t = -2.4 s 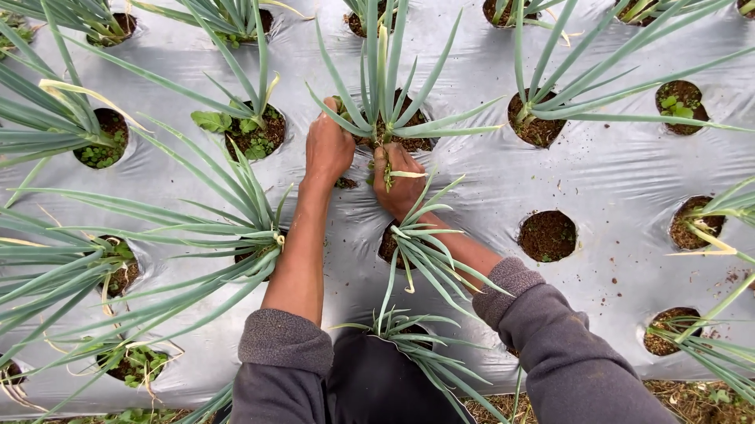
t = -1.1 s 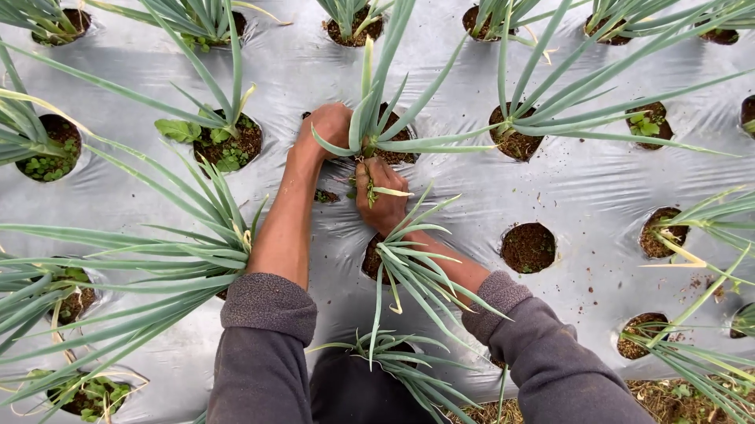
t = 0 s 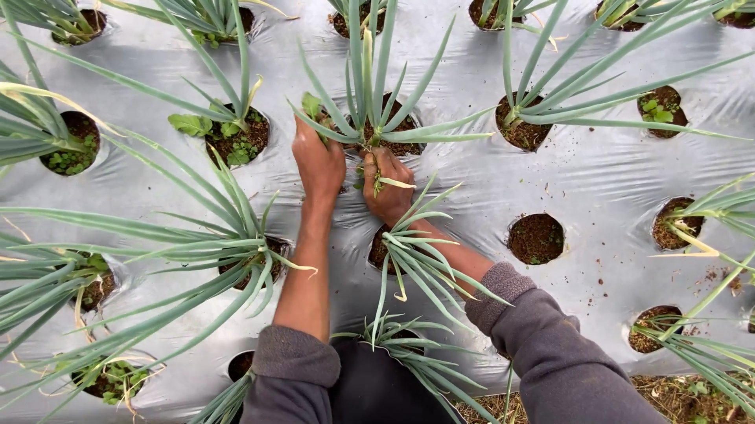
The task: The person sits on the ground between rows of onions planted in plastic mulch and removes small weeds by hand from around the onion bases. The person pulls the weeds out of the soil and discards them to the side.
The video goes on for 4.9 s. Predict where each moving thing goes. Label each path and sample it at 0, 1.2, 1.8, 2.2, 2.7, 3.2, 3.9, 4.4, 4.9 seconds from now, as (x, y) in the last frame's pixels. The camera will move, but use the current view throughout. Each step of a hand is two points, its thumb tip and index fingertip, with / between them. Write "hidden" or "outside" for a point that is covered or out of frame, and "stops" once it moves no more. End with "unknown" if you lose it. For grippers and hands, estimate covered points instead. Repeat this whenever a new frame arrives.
broad-leaved green weed sprig: (313, 108) (354, 175) (357, 175) stops
bunch of tiny weeds with soil: (376, 184) (431, 159) (427, 158) (436, 157) (434, 153) (427, 152) (426, 147) (415, 147) (424, 147)
left hand: (329, 129)/(323, 111) (348, 156)/(342, 172) stops
right hand: (369, 155)/(368, 161) (426, 158)/(430, 148) (424, 156)/(429, 138) (429, 151)/(422, 129) (422, 153)/(427, 143) (422, 130)/(420, 123) (415, 126)/(423, 123) (414, 126)/(413, 121) (415, 120)/(418, 114)

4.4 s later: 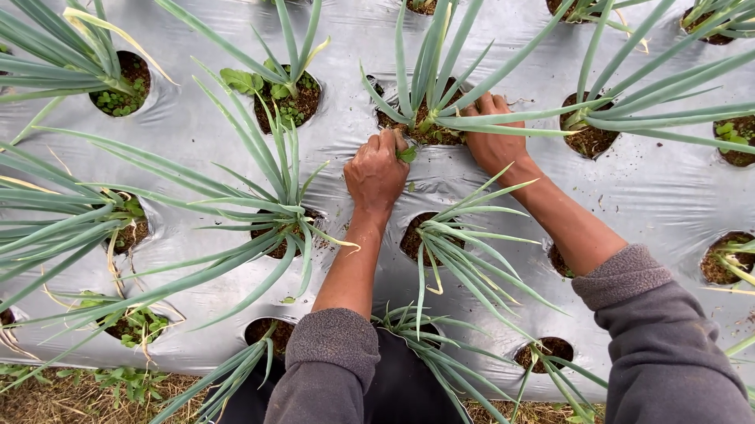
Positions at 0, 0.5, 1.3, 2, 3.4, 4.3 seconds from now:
broad-leaved green weed sprig: (406, 154) (406, 154) (408, 155) (408, 155) (399, 155) (410, 207)
left hand: (395, 136)/(392, 150) (395, 137)/(394, 150) (395, 140)/(394, 152) (396, 136)/(393, 152) (394, 138)/(387, 138) (421, 191)/(412, 190)
right hand: (467, 116)/(467, 111) (469, 110)/(473, 104) (456, 136)/(449, 105) (445, 135)/(447, 120) (452, 133)/(447, 106) (456, 105)/(466, 96)

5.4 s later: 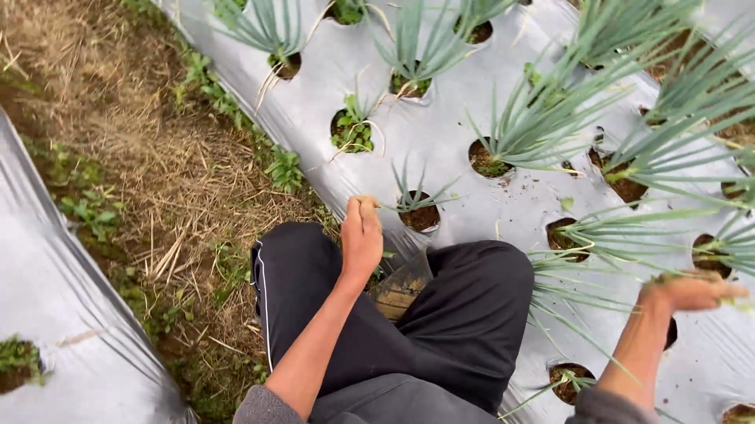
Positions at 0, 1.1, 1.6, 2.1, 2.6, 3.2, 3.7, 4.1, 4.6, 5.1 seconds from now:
bunch of tiny weeds with soil: (670, 279) (318, 247) (354, 243) hidden hidden hidden hidden hidden hidden hidden
left hand: (369, 203)/(375, 216) (279, 236)/(291, 233) (299, 225)/(306, 226) (319, 222)/(307, 213) (355, 192)/(346, 186) (383, 139)/(382, 146) (350, 126)/(346, 131) (391, 166)/(390, 156) (366, 170)/(363, 160) (360, 172)/(357, 161)
right hand: (747, 292)/(705, 286) (320, 233)/(312, 224) (359, 229)/(353, 248) (357, 252)/(355, 251) (390, 205)/(385, 199) (489, 178)/(498, 174) (497, 175)/(495, 174) (487, 172)/(487, 173) (484, 168)/(486, 169) (414, 245)/(416, 237)

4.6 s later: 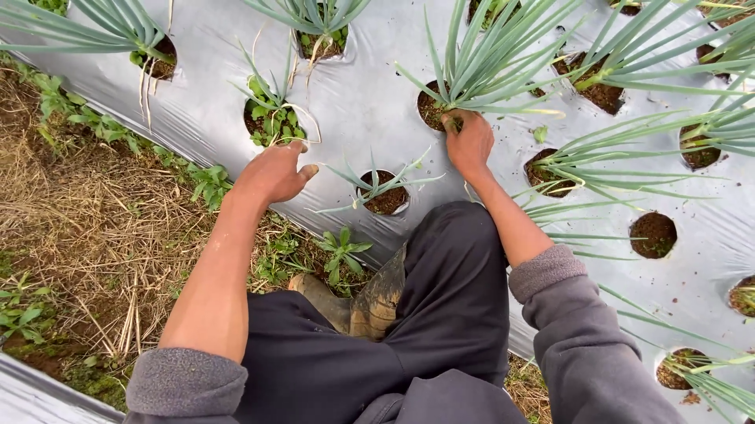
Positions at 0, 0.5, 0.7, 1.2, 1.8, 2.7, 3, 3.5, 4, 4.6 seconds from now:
left hand: (311, 171)/(305, 156) (306, 178)/(297, 162) (301, 180)/(293, 163) (225, 210)/(209, 183) outside outside outside outside outside outside
right hand: (445, 117)/(447, 117) (395, 249)/(394, 233) (388, 210)/(401, 212) (388, 226)/(399, 215) (355, 268)/(359, 245) (334, 275)/(350, 276) (283, 274)/(287, 265) (175, 293)/(182, 286) outside outside

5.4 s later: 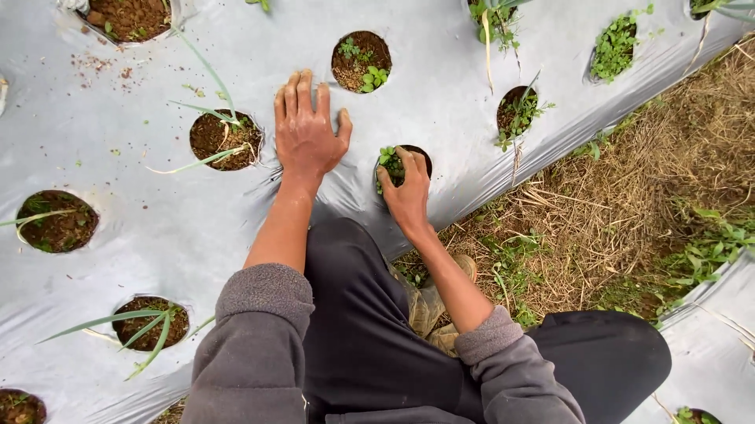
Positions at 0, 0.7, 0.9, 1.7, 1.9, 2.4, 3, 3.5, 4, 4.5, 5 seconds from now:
clump of small green weed seedlings: (390, 164) (390, 169) (389, 163) (415, 166) (413, 161) (390, 185) (432, 170) (416, 177) (409, 181) (406, 181) (395, 189)
right hand: (384, 168)/(396, 149) (387, 174)/(395, 159) (389, 172)/(389, 166) (413, 158)/(415, 154) (410, 166)/(411, 152) (378, 186)/(379, 170) (431, 171)/(430, 157) (413, 176)/(412, 171) (406, 183)/(404, 176) (403, 188)/(405, 171) (393, 192)/(390, 175)

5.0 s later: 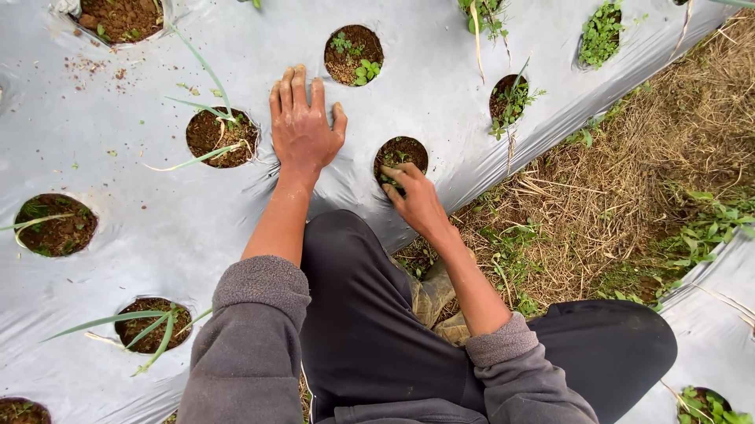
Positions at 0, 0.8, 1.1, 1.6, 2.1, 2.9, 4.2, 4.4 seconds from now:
clump of small green weed seedlings: (392, 180) (404, 184) (425, 170) (394, 161) (392, 168) (408, 163) (415, 172) (412, 171)
right hand: (390, 184)/(386, 167) (401, 188)/(402, 177) (413, 169)/(414, 166) (389, 160)/(391, 155) (391, 183)/(385, 165) (407, 173)/(413, 150) (410, 169)/(410, 164) (414, 174)/(414, 161)

